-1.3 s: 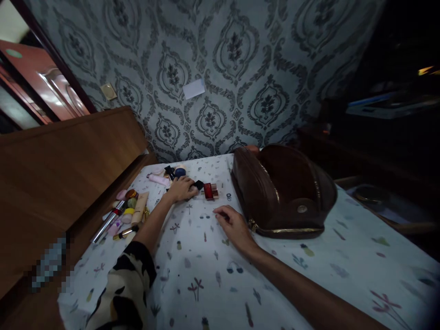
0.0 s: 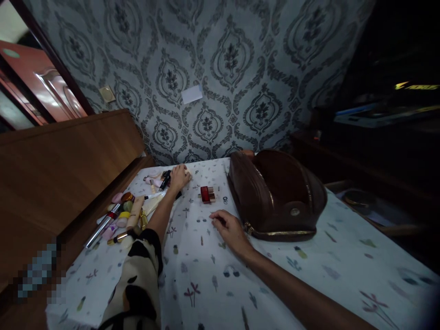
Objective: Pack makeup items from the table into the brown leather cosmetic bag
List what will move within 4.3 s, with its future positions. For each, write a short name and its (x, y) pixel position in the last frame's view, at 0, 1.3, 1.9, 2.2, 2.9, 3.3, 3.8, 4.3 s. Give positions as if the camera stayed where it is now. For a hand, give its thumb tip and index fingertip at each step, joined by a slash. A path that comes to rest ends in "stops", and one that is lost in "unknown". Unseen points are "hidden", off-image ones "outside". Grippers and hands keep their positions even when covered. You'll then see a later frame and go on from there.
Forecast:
cream jar with blue lid: (187, 175) (192, 197) (191, 214) (197, 222) (207, 221) (209, 227) (230, 218) (249, 208)
left hand: (190, 173)/(186, 169) (193, 190)/(195, 192) (196, 223)/(196, 205) (203, 233)/(200, 206) (213, 229)/(207, 211) (206, 217)/(206, 212) unknown
right hand: (214, 219)/(209, 220) (215, 220)/(209, 219) (214, 220)/(208, 219) (203, 225)/(203, 212) (210, 217)/(210, 212) (215, 217)/(208, 221) (226, 224)/(212, 210) (245, 221)/(230, 200)

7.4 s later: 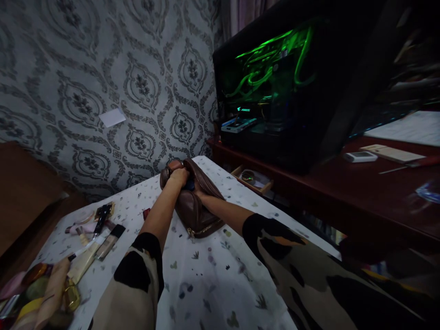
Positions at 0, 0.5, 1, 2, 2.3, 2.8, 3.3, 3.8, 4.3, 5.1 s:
red faceted jar: (146, 214) (146, 214) (148, 216) (150, 219) (150, 225) (151, 231) (153, 236) (157, 247) (160, 259) (161, 286)

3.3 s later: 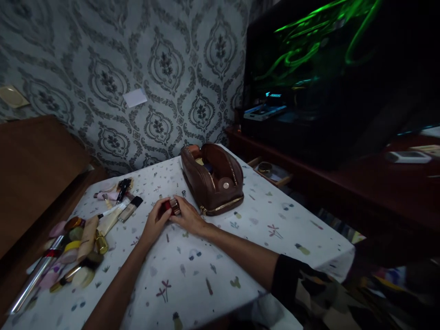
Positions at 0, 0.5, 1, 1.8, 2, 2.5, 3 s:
red faceted jar: (171, 206) (172, 217) (173, 226) (172, 246) (170, 244) (176, 223) (206, 182)
left hand: (170, 208)/(170, 199) (175, 211)/(176, 205) (175, 213)/(178, 216) (182, 251)/(171, 230) (181, 248)/(171, 229) (176, 222)/(177, 205) (192, 170)/(199, 159)
right hand: (169, 217)/(171, 196) (167, 233)/(166, 200) (167, 244)/(168, 206) (175, 266)/(165, 225) (176, 269)/(164, 220) (186, 219)/(171, 208) (226, 162)/(200, 182)

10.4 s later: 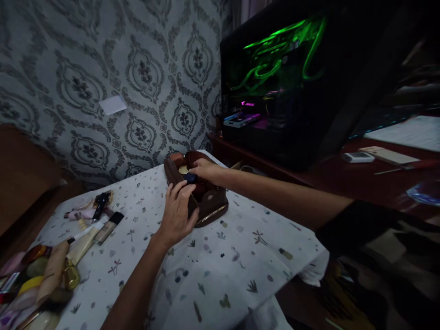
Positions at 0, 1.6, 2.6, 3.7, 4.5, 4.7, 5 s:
square gold compact with black round top: (104, 198) (104, 198) (104, 198) (104, 198) (112, 193) stops
pale pink tube: (82, 214) (82, 214) (77, 214) (72, 217) stops
slim black makeup tube: (98, 212) (98, 212) (62, 227) (60, 235) hidden hidden hidden
left hand: (196, 207)/(197, 187) (144, 213)/(152, 205) (106, 214)/(92, 219) (108, 213)/(104, 208) (112, 198)/(106, 195) stops
right hand: (188, 171)/(189, 173) (148, 233)/(144, 240) stops

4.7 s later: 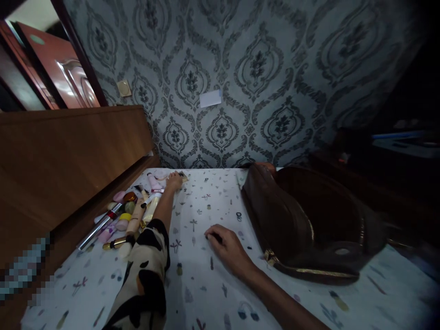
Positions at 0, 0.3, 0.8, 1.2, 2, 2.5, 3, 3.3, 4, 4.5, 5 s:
square gold compact with black round top: (183, 176) (182, 178) (186, 185) (188, 190) (196, 203) (197, 207) (202, 218) (205, 238) (215, 256) (224, 272) (228, 257)
right hand: (211, 236)/(205, 238) (210, 236)/(205, 238) (211, 236)/(205, 238) (211, 236)/(205, 238) (211, 236)/(205, 237) (212, 241)/(206, 235) (227, 250)/(222, 240) (229, 249)/(222, 236) (224, 245)/(218, 236) (214, 301)/(211, 234) (216, 274)/(220, 224)

